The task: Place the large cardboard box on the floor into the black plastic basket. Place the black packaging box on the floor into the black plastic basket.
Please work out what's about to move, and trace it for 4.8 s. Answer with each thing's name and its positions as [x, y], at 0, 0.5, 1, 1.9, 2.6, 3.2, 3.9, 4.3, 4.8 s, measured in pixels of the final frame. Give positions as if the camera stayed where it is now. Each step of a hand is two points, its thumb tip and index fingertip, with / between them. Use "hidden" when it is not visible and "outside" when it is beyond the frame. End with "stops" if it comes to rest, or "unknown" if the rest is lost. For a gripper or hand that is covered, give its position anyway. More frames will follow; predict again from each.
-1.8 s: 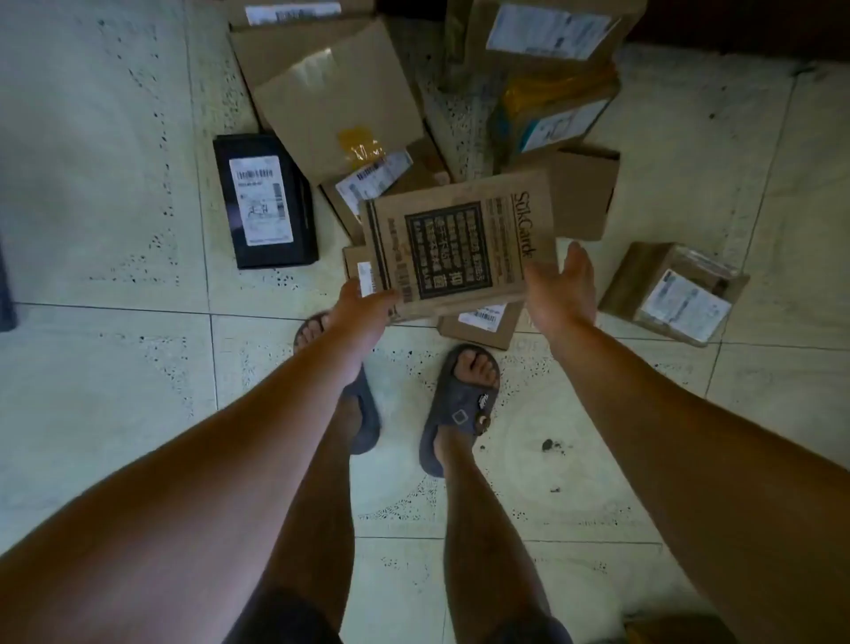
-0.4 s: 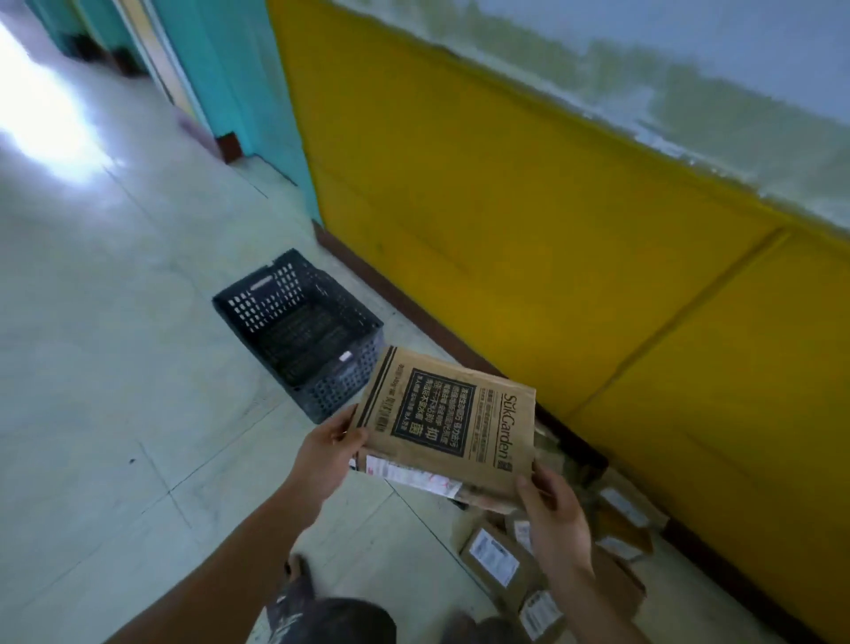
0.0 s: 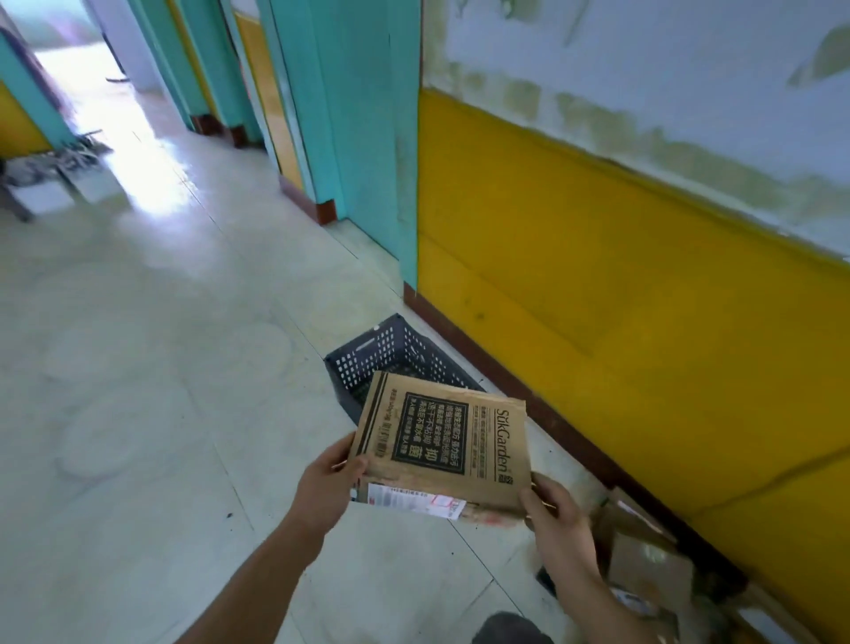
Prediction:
large SukGarden printed cardboard box: [442, 445] [373, 329] [385, 309] [400, 370] [406, 376] stops
left hand: [361, 456]/[374, 432] [305, 327]/[318, 305] [334, 292]/[344, 287] [371, 358]/[373, 358] [378, 367]/[380, 369] [376, 357]/[380, 359] [410, 319]/[417, 326] [480, 406]/[487, 414] [553, 484]/[554, 492]
right hand: [524, 485]/[523, 472] [414, 350]/[420, 346] [410, 323]/[415, 327] [401, 387]/[408, 386] [405, 400]/[412, 399] [402, 384]/[404, 380] [424, 380]/[429, 379] [493, 512]/[497, 504] [570, 585]/[570, 580]

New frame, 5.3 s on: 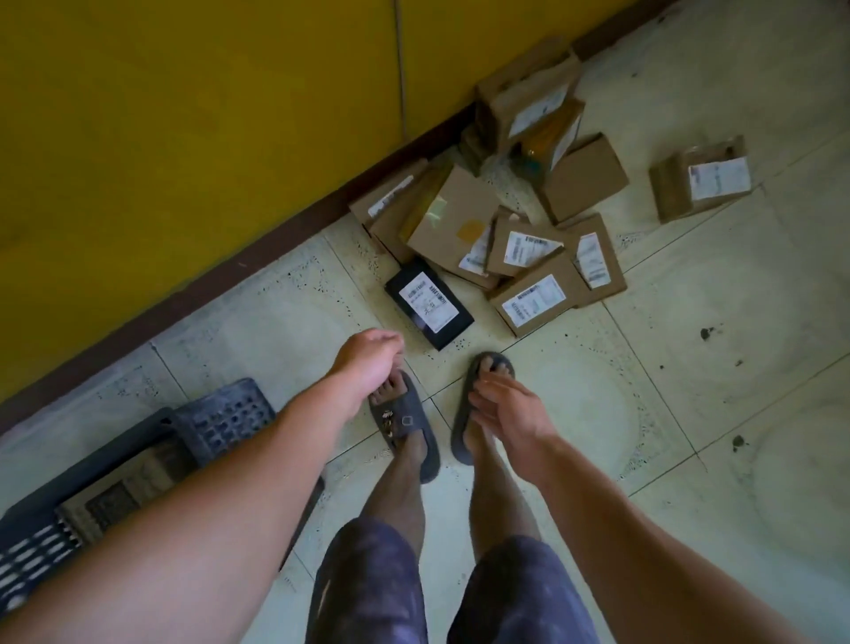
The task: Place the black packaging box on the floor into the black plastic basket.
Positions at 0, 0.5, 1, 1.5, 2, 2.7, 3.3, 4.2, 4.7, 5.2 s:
black packaging box with white label: [429, 303] [427, 302] [432, 323] [433, 368] outside outside [110, 607] [165, 558] stops
left hand: [400, 341]/[405, 334] [401, 294]/[388, 277] [397, 317]/[393, 308] [354, 406]/[348, 385] outside outside outside [131, 593]/[138, 581] outside outside
right hand: [477, 392]/[474, 381] [450, 345]/[452, 344] [468, 348]/[463, 342] [517, 419]/[511, 385] outside outside [120, 622]/[128, 588] [193, 563]/[197, 543] [108, 616]/[107, 606] outside

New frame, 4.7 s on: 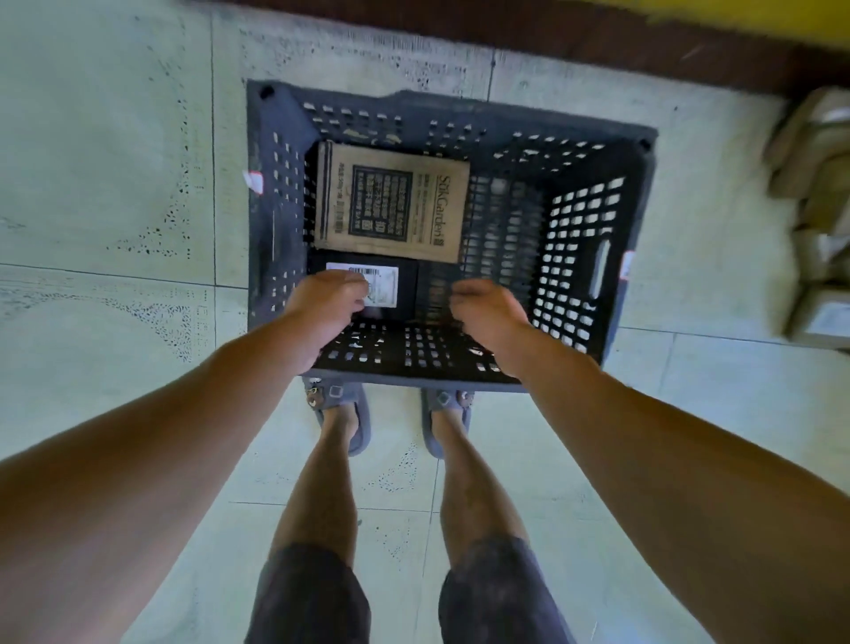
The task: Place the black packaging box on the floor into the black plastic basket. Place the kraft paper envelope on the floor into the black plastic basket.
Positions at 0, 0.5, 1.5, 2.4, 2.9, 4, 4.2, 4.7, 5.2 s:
left hand: [366, 284]/[372, 282] outside unknown
right hand: [448, 302]/[439, 290] outside unknown

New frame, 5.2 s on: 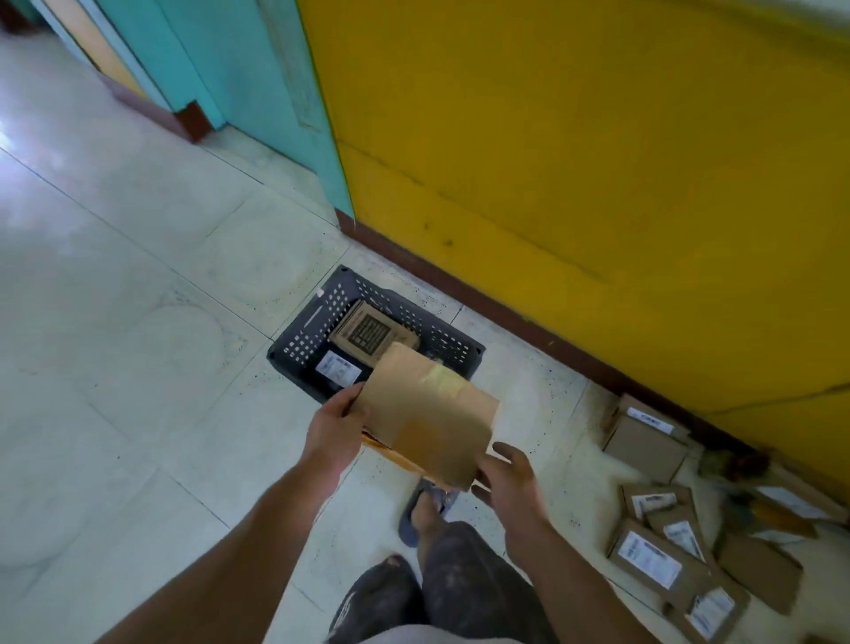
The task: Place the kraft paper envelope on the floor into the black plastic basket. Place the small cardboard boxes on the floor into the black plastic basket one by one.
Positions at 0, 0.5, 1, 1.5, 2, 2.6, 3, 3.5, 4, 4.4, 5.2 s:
kraft parcel with yellow tape: [426, 416] [399, 347] [414, 358] [427, 372] stops
left hand: [359, 402]/[373, 380] [365, 304]/[376, 296] [384, 365]/[386, 367] [398, 381]/[408, 374] [403, 385]/[411, 380] [428, 348]/[437, 342] [522, 388]/[534, 388] outside outside outside [791, 503]/[781, 498]
right hand: [476, 455]/[486, 445] [438, 370]/[440, 374] [413, 392]/[414, 391] [422, 399]/[424, 399] [417, 399]/[420, 394] [463, 373]/[459, 369] [591, 481]/[585, 469] outside outside outside [833, 525]/[831, 516]

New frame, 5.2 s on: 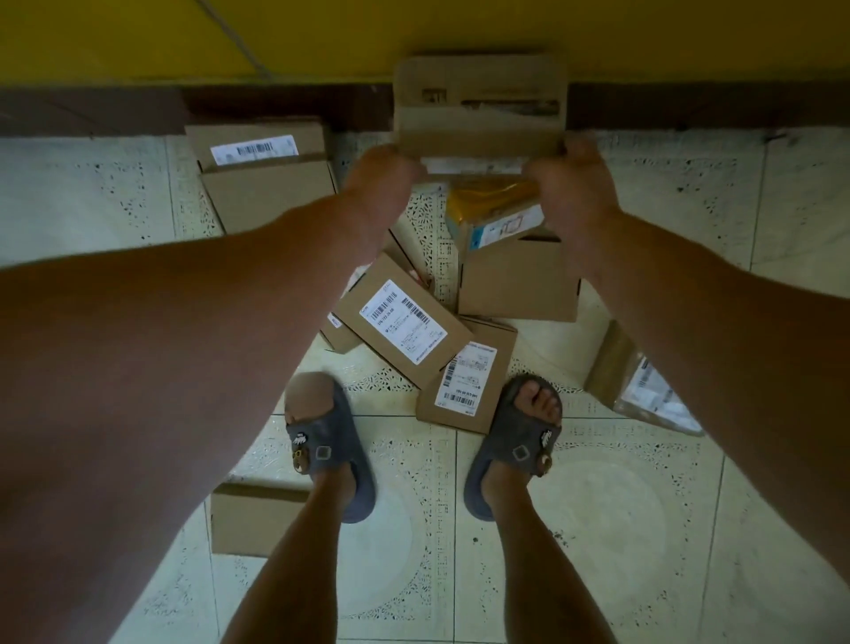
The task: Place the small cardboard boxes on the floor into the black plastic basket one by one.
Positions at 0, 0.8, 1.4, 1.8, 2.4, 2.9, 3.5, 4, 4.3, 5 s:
small cardboard box with red-marked label: [479, 113] hidden hidden hidden hidden outside outside outside outside outside

